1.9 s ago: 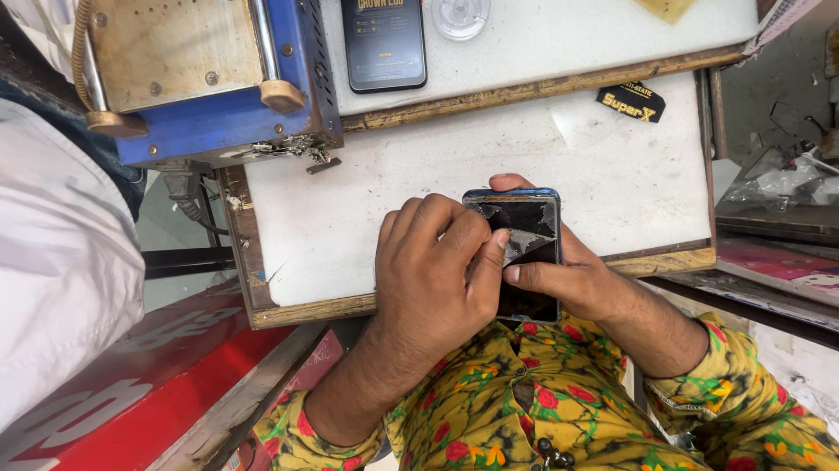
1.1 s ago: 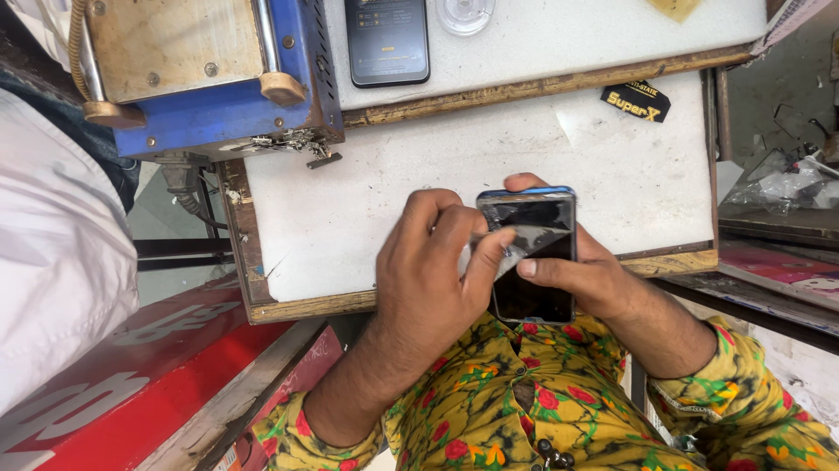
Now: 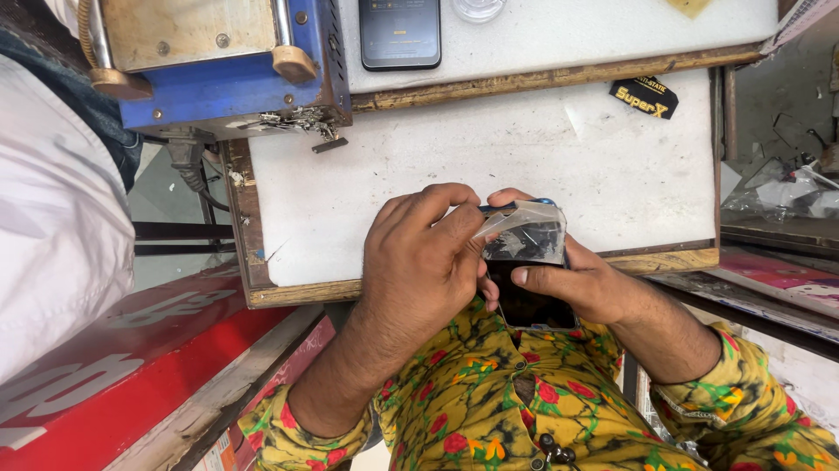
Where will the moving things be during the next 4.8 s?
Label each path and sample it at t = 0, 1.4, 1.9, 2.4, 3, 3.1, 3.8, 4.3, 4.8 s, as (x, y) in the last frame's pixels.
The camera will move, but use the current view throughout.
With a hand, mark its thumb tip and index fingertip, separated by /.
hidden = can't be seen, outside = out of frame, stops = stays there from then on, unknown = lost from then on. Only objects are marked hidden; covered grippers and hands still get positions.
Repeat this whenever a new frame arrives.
blue smartphone with cracked screen: (527, 262) (509, 221) (517, 236) (522, 243) (504, 249) (497, 248) (492, 253) (507, 259) (507, 273)
clear plastic screen film: (511, 224) (558, 238) (579, 235) (589, 237) (553, 242) (537, 238) (535, 238) (542, 236) (545, 247)
left hand: (477, 234)/(479, 220) (495, 242)/(497, 215) (509, 256)/(512, 221) (513, 261)/(517, 230) (484, 257)/(491, 232) (475, 255)/(485, 224) (503, 252)/(494, 212) (514, 264)/(504, 224) (515, 282)/(507, 236)
right hand: (514, 278)/(490, 201) (505, 242)/(535, 215) (527, 218)/(567, 215) (542, 213)/(576, 217) (529, 290)/(538, 212) (525, 289)/(532, 213) (526, 271)/(554, 218) (539, 218)/(580, 232) (547, 227)/(587, 240)

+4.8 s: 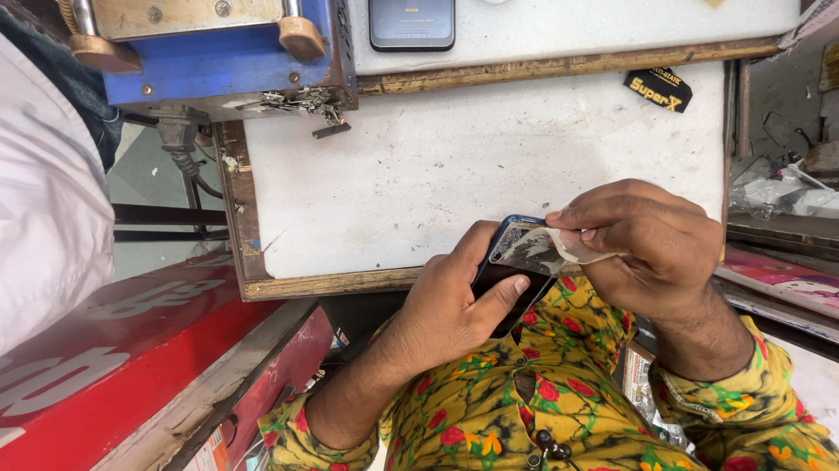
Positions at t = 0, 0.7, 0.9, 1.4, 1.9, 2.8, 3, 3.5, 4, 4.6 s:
blue smartphone with cracked screen: (515, 272) (503, 275) (486, 239) (472, 179) (484, 179) (486, 175) (481, 169) stops
clear plastic screen film: (557, 247) (554, 245) (551, 201) (542, 163) (550, 180) (514, 157) (529, 149) (526, 172) (536, 165) (547, 158)
left hand: (524, 281)/(516, 234) (513, 283)/(510, 231) (500, 242)/(500, 179) (475, 173)/(472, 136) (479, 168)/(478, 130) (518, 179)/(499, 138) (512, 176)/(504, 133) (500, 220)/(492, 171) (482, 227)/(488, 178) (482, 225)/(489, 180)
right hand: (560, 227)/(602, 241) (551, 239)/(567, 227) (551, 203)/(561, 177) (525, 180)/(557, 169) (536, 186)/(555, 164) (522, 206)/(542, 139) (509, 199)/(533, 129) (510, 207)/(534, 168) (532, 179)/(574, 170) (547, 171)/(587, 154)

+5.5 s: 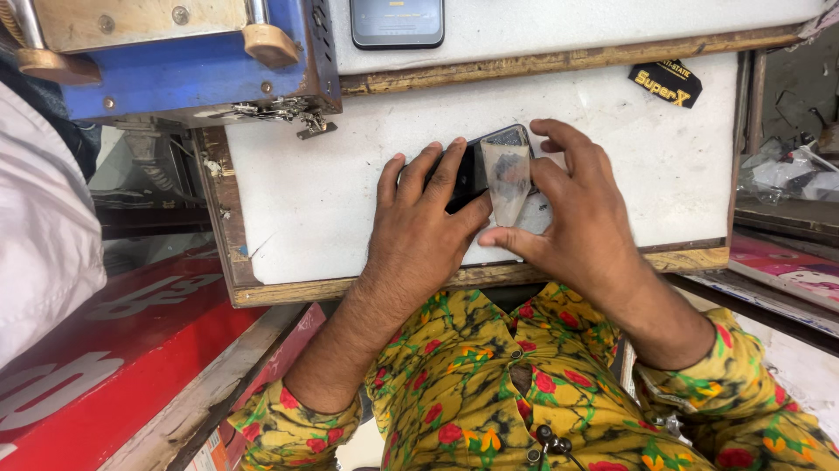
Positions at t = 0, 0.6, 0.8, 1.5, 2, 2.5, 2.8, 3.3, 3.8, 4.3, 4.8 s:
blue smartphone with cracked screen: (465, 173) (474, 169) (474, 170) (476, 170) (474, 169) (472, 171) (476, 170) (477, 170) (495, 184) (509, 192) (526, 199)
clear plastic screen film: (506, 177) (525, 155) (526, 155) (529, 150) (516, 142) (523, 139) (532, 144) (540, 147) (544, 172) (549, 188) (555, 201)
left hand: (481, 221)/(488, 198) (478, 211)/(498, 193) (478, 209)/(498, 193) (477, 210)/(497, 194) (473, 211)/(491, 195) (472, 213)/(490, 194) (474, 212)/(493, 195) (477, 211)/(493, 194) (496, 187)/(479, 146) (515, 209)/(503, 189) (517, 213)/(507, 202)
right hand: (487, 243)/(521, 171) (515, 180)/(526, 147) (519, 181)/(531, 151) (527, 175)/(545, 162) (511, 188)/(516, 144) (509, 148)/(541, 146) (525, 143)/(560, 151) (532, 141)/(559, 151) (529, 167)/(554, 162) (561, 283)/(599, 164) (533, 200)/(560, 205)

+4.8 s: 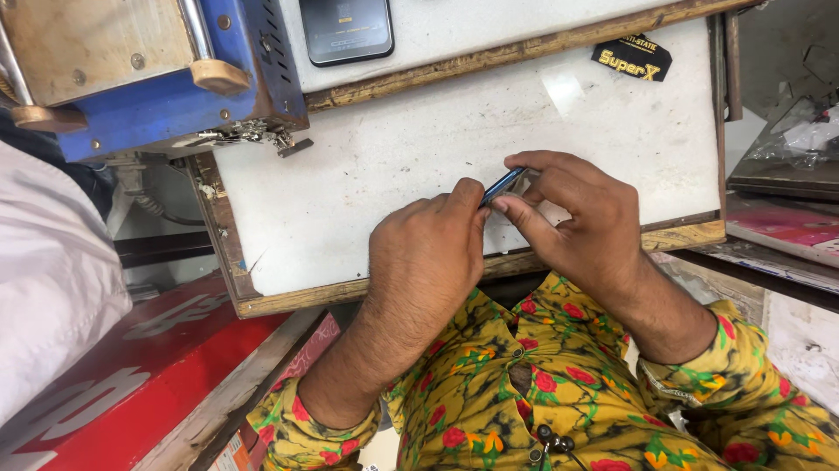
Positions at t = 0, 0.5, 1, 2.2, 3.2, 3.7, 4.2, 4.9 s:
blue smartphone with cracked screen: (492, 199) (489, 203) (490, 210) (534, 237) (522, 252) (524, 251) (521, 251) (517, 254)
clear plastic screen film: (520, 198) (513, 203) (516, 205) (507, 191) (525, 213) (524, 211) (516, 207) (507, 209)
left hand: (484, 213)/(472, 203) (482, 216)/(469, 206) (480, 223)/(468, 215) (519, 234)/(516, 164) (526, 207)/(495, 207) (510, 193)/(482, 213) (497, 189)/(471, 213) (487, 192)/(460, 214)
right hand: (499, 199)/(526, 201) (509, 192)/(526, 197) (515, 197)/(531, 203) (518, 220)/(492, 181) (522, 243)/(504, 180) (523, 243)/(509, 182) (521, 243)/(505, 178) (518, 246)/(501, 185)

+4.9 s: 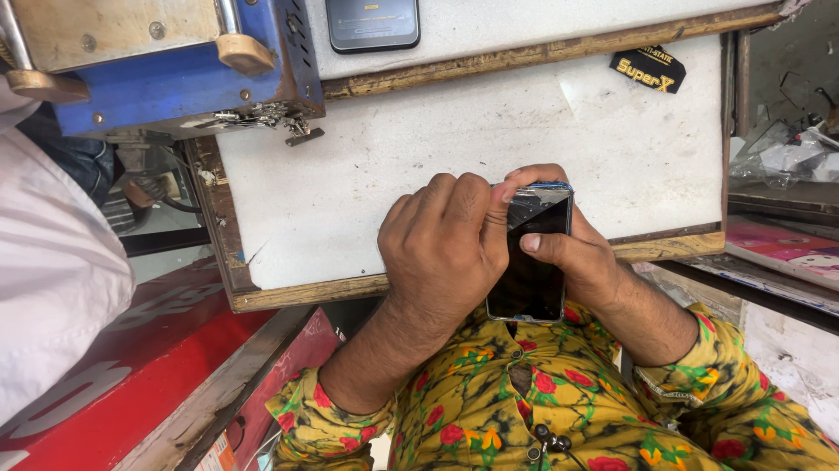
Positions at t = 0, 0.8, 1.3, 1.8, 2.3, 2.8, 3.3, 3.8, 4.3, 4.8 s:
blue smartphone with cracked screen: (528, 253) (527, 256) (527, 258) (525, 260) (523, 261) (523, 262) (521, 264) (519, 269) (518, 273) (516, 280)
clear plastic screen film: (527, 205) (521, 209) (518, 210) (513, 212) (510, 213) (506, 215) (501, 217) (495, 221) stops
left hand: (507, 187)/(479, 208) (496, 188)/(473, 207) (495, 187)/(472, 208) (492, 186)/(469, 209) (492, 187)/(466, 208) (489, 186)/(462, 208) (484, 188)/(458, 209) (481, 189)/(455, 204) (484, 196)/(452, 203) (481, 198)/(451, 208)
right hand: (531, 244)/(514, 183) (529, 248)/(510, 187) (528, 248)/(512, 188) (527, 252)/(513, 189) (528, 254)/(512, 189) (525, 255)/(511, 192) (522, 256)/(508, 193) (517, 260)/(497, 198) (516, 267)/(495, 205) (515, 272)/(493, 212)

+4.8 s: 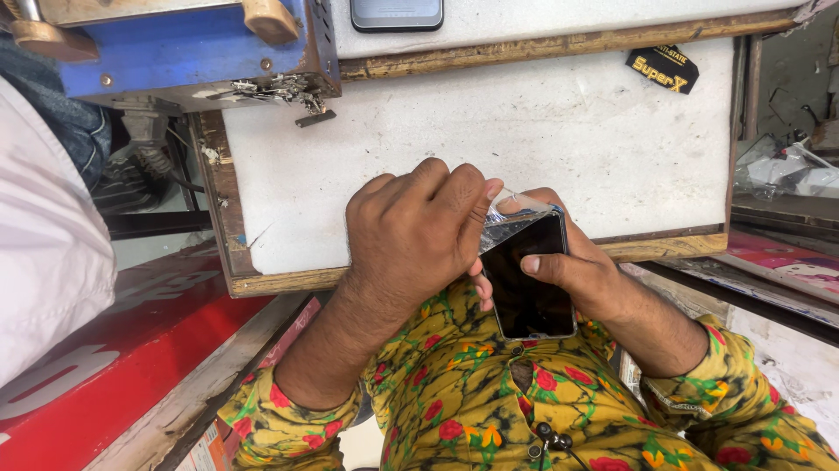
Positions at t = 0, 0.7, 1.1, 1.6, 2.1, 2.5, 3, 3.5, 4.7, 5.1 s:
blue smartphone with cracked screen: (526, 275) (527, 279) (547, 249) (535, 222) (516, 181) (508, 180) (502, 172) stops
clear plastic screen film: (507, 213) (498, 219) (461, 220) (443, 225) (433, 206) (430, 188) (429, 177) (426, 170) (437, 159) (428, 166)
left hand: (498, 188)/(468, 197) (498, 193)/(469, 197) (480, 200)/(447, 172) (488, 268)/(466, 171) (443, 190)/(448, 199) (440, 183)/(428, 180) (448, 187)/(404, 190) (426, 181)/(398, 191) (451, 187)/(433, 159) (436, 182)/(418, 157)
right hand: (526, 266)/(504, 206) (523, 267)/(497, 224) (540, 246)/(479, 170) (521, 224)/(450, 150) (520, 182)/(481, 140) (499, 235)/(482, 168) (477, 227)/(465, 163) (481, 218)/(472, 152) (467, 219)/(464, 148) (462, 212)/(458, 144)

